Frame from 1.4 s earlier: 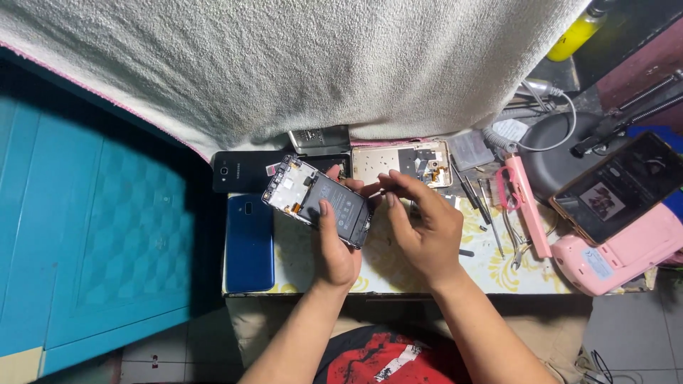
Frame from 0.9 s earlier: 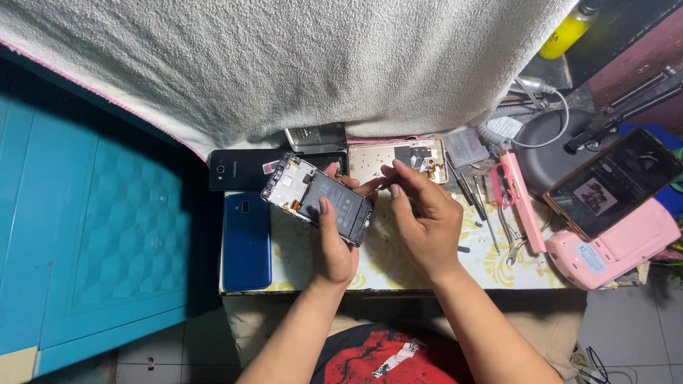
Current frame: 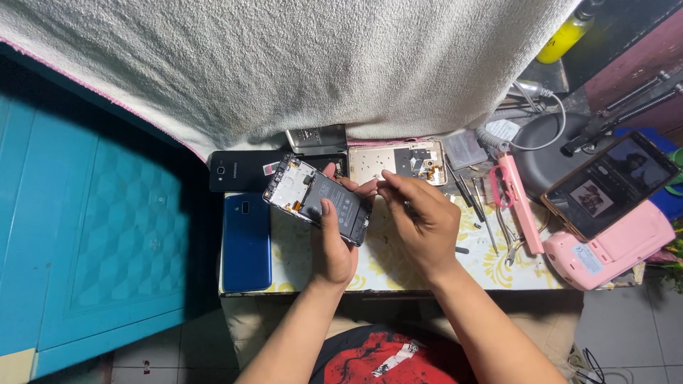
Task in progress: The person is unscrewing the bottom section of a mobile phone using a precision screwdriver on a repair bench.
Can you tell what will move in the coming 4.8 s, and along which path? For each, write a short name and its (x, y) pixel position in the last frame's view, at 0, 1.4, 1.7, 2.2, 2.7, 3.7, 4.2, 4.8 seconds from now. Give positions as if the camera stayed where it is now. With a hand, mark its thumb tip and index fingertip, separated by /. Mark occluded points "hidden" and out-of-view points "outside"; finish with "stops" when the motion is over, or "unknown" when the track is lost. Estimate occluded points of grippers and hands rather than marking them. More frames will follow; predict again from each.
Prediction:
left hand: (321, 203)/(333, 171) (325, 202)/(333, 170) (316, 202)/(351, 184) (318, 199)/(352, 185) (318, 198)/(346, 183) (321, 201)/(336, 169) (302, 205)/(338, 169) (292, 207)/(341, 170)
right hand: (385, 192)/(385, 172) (392, 194)/(390, 171) (392, 199)/(387, 180) (395, 197)/(395, 172) (399, 192)/(401, 170) (400, 191)/(403, 174) (411, 190)/(409, 182) (401, 197)/(409, 185)

